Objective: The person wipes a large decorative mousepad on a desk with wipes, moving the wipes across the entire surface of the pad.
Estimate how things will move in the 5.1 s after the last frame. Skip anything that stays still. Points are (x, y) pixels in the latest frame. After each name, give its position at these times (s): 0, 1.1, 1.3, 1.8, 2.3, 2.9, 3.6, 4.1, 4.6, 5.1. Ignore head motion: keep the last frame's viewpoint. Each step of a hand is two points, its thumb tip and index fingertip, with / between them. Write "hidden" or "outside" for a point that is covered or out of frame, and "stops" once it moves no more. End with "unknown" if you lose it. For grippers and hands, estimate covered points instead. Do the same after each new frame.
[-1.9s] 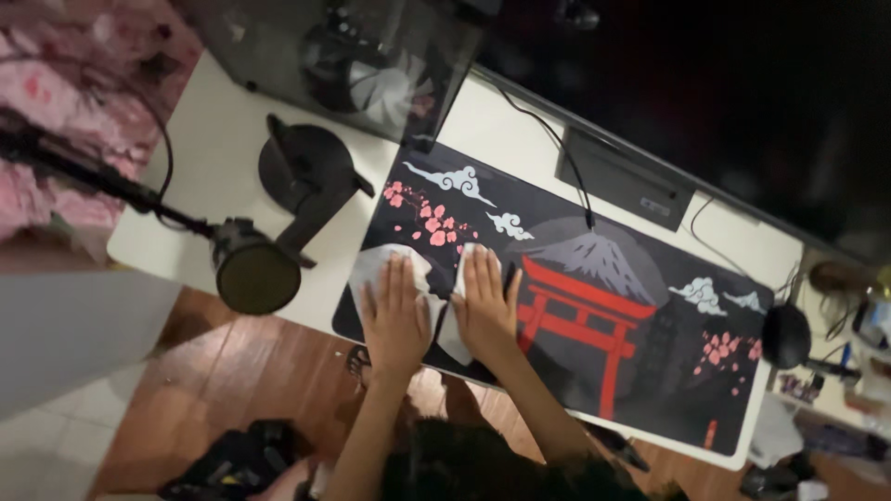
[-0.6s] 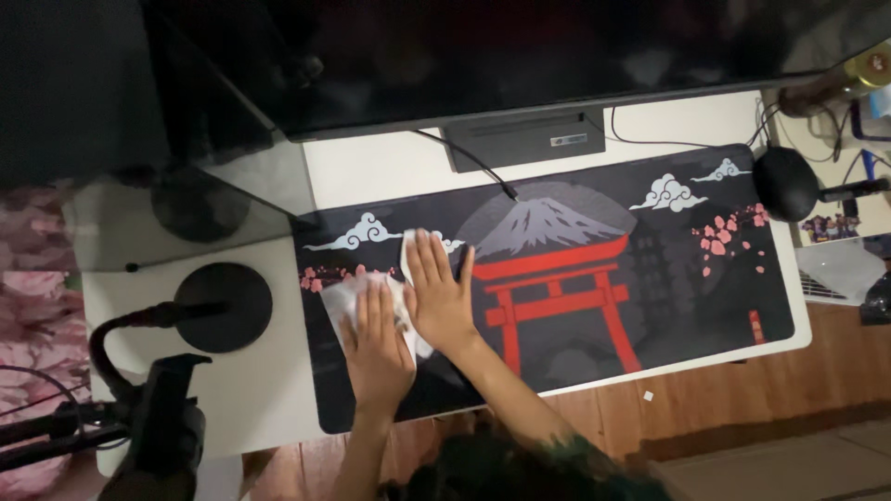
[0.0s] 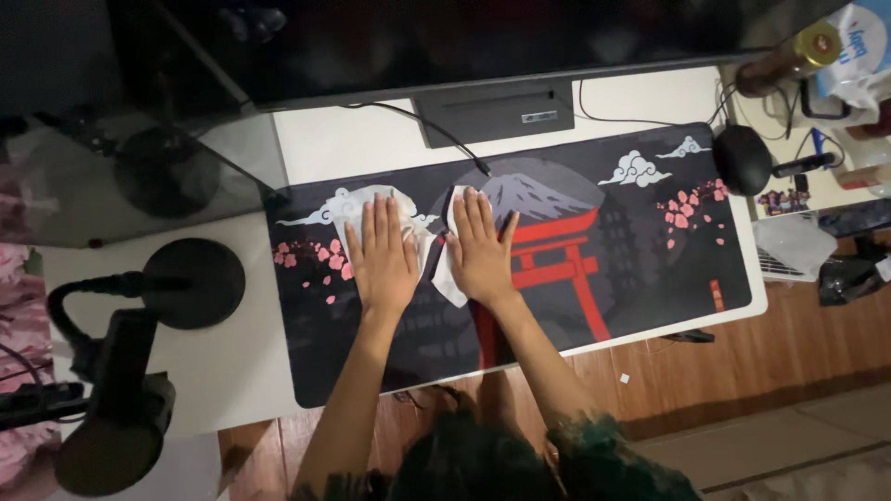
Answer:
white wet wipe: (379, 234) (397, 247) (392, 241) (395, 240) (360, 193) (351, 230) (339, 236) (329, 267) (339, 282) (369, 321)
white wet wipe: (464, 246) (470, 254) (468, 248) (481, 260) (484, 244) (482, 247) (458, 247) (352, 196) (373, 222) (384, 268)
large black mousepad with red torii gate design: (512, 257) (512, 257) (512, 257) (512, 257) (512, 257) (512, 257) (512, 257) (512, 257) (530, 251) (549, 275)
left hand: (410, 240)/(390, 202) (413, 268)/(380, 219) (409, 269)/(388, 221) (424, 235)/(386, 209) (393, 207)/(353, 166) (384, 251)/(346, 205) (369, 245)/(317, 212) (367, 275)/(306, 256) (377, 291)/(313, 270) (390, 325)/(340, 314)
right hand: (451, 236)/(460, 198) (472, 208)/(510, 148) (467, 215)/(501, 156) (454, 278)/(459, 232) (458, 266)/(461, 223) (457, 269)/(458, 228) (433, 273)/(437, 228) (342, 232)/(331, 185) (371, 263)/(351, 222) (384, 306)/(362, 275)

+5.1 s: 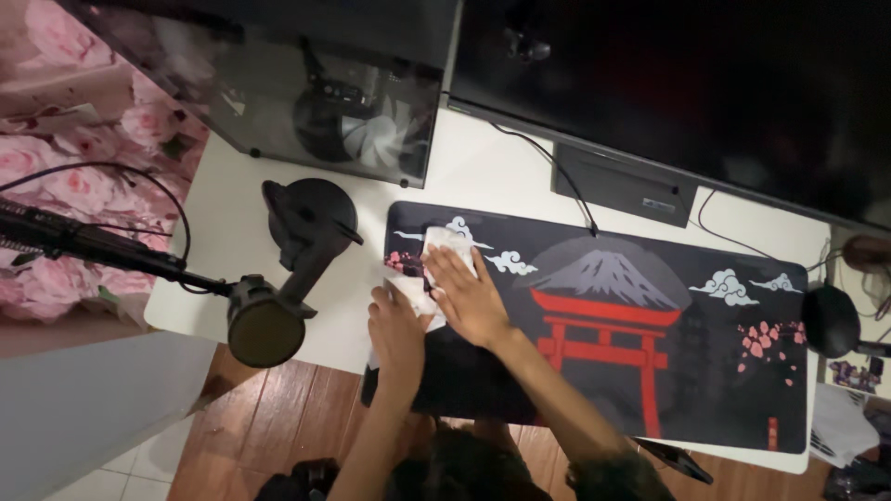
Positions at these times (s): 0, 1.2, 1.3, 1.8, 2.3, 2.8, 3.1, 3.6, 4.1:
white wet wipe: (411, 301) (415, 307) (414, 307) (399, 287) (389, 254) (407, 283) (453, 330) (427, 259) (531, 306)
white wet wipe: (448, 257) (445, 218) (430, 228) (485, 219) (532, 240) (596, 303) (514, 250) (568, 251) (687, 317)
large black mousepad with red torii gate design: (593, 327) (602, 329) (603, 329) (588, 318) (583, 300) (579, 307) (590, 298) stops
left hand: (427, 312)/(389, 283) (439, 310)/(393, 306) (438, 310)/(393, 307) (416, 282)/(384, 267) (404, 259)/(379, 236) (437, 300)/(412, 254) (479, 351)/(451, 306) (457, 267)/(431, 225) (553, 339)/(560, 286)
right hand: (434, 291)/(427, 256) (421, 236)/(416, 202) (411, 250)/(405, 215) (464, 235)/(472, 197) (500, 254)/(519, 218) (562, 312)/(590, 281) (475, 273)/(498, 234) (539, 262)/(565, 228) (651, 308)/(689, 293)

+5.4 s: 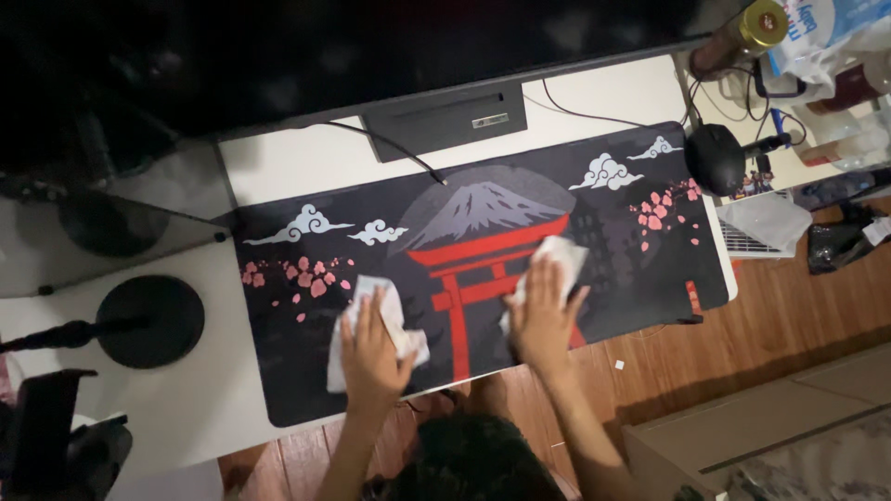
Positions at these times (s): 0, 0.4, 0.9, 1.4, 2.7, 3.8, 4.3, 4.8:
white wet wipe: (373, 334) (367, 282) (329, 236) (321, 297) stops
white wet wipe: (547, 278) (438, 237) (503, 175) (459, 249) (442, 243) (441, 244) (443, 224) (444, 247)
left hand: (417, 344)/(387, 306) (409, 284)/(384, 245) (371, 233)/(325, 196) (363, 295)/(317, 260) (364, 292)/(312, 260) (369, 293)/(317, 260) stops
right hand: (509, 296)/(538, 258) (415, 269)/(415, 225) (478, 184)/(492, 144) (428, 278)/(445, 232) (401, 280)/(429, 228) (399, 270)/(433, 214) (401, 257)/(431, 199) (402, 278)/(431, 223)

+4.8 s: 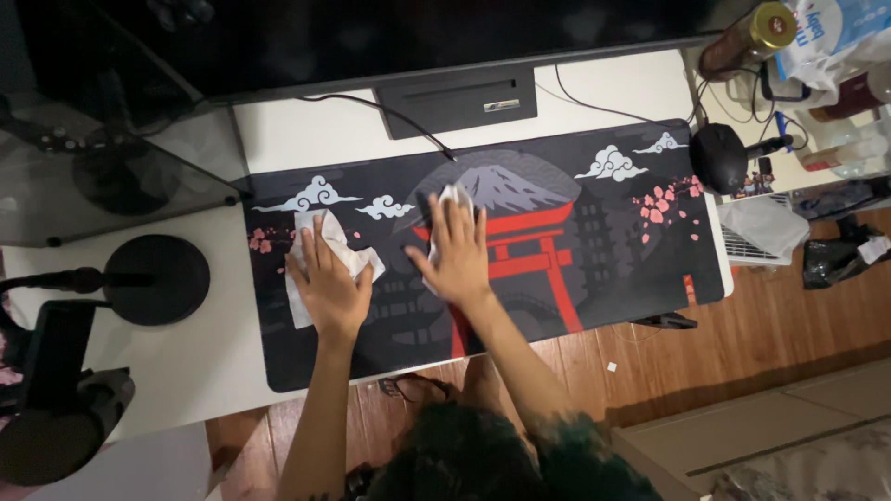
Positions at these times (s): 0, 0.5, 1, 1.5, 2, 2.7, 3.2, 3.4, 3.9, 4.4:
white wet wipe: (327, 266) (328, 269) (379, 298) (426, 233) (452, 271) (473, 330) (431, 226) (436, 240) (464, 331) (462, 306)
white wet wipe: (450, 220) (461, 270) (479, 313) (495, 207) (516, 262) (533, 314) (531, 193) (534, 214) (558, 306) (549, 269)
left hand: (371, 264)/(325, 225) (371, 269)/(328, 231) (421, 303)/(380, 259) (469, 242)/(442, 194) (496, 278)/(467, 237) (511, 337)/(488, 300) (467, 222)/(434, 184) (473, 237)/(439, 198) (499, 337)/(471, 294) (496, 307)/(462, 261)
right hand: (406, 250)/(438, 195) (421, 308)/(452, 252) (446, 325)/(469, 277) (480, 212)/(488, 176) (497, 265)/(502, 232) (515, 323)/(518, 288) (515, 195)/(524, 163) (517, 213)/(528, 180) (542, 311)/(549, 276) (534, 272)/(540, 233)

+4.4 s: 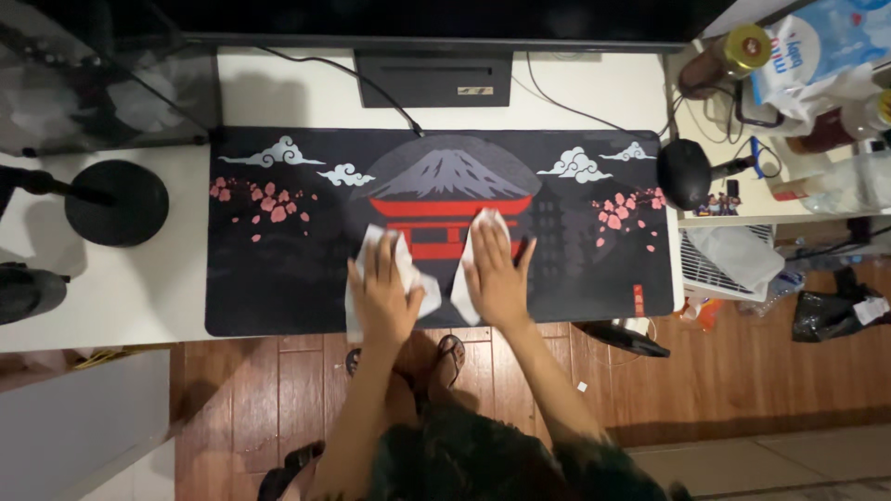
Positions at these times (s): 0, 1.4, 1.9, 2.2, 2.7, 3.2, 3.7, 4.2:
white wet wipe: (387, 283) (391, 270) (414, 278) (393, 282) (385, 221) (386, 169) (392, 202) (390, 248)
white wet wipe: (482, 262) (546, 259) (523, 268) (499, 251) (468, 203) (455, 161) (459, 197) (452, 241)
left hand: (423, 290)/(393, 239) (368, 285)/(391, 266) (396, 271)/(384, 259) (386, 272)/(376, 256) (403, 232)/(391, 207) (403, 180)/(395, 151) (411, 217)/(403, 186) (420, 269)/(409, 236)
right hand: (467, 263)/(477, 225) (583, 250)/(539, 233) (516, 250)/(514, 239) (499, 257)/(502, 234) (456, 220)/(463, 197) (439, 175)/(440, 153) (439, 217)/(440, 189) (434, 268)/(434, 238)

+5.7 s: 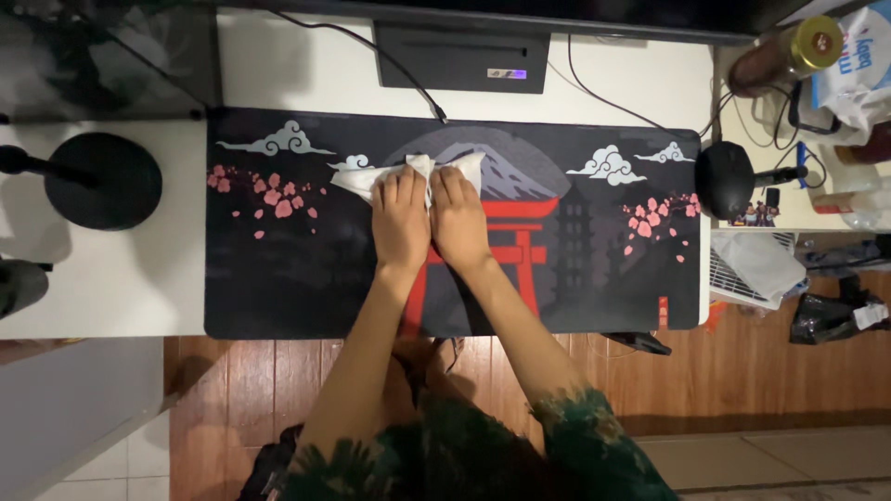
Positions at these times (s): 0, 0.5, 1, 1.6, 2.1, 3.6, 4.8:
white wet wipe: (390, 181) (392, 234) (399, 318) (393, 344) (281, 305) (372, 329) (623, 359)
white wet wipe: (458, 177) (460, 228) (464, 306) (457, 333) (455, 278) (380, 265) (651, 310)
left hand: (427, 202)/(420, 172) (430, 259)/(423, 226) (436, 344)/(429, 314) (425, 362)/(411, 339) (310, 308)/(282, 284) (408, 303)/(376, 301) (661, 348)/(634, 341)
right hand: (434, 207)/(433, 174) (439, 261)/(437, 228) (445, 342)/(441, 310) (447, 358)/(436, 339) (476, 270)/(455, 258) (394, 285)/(372, 275) (662, 326)/(641, 318)

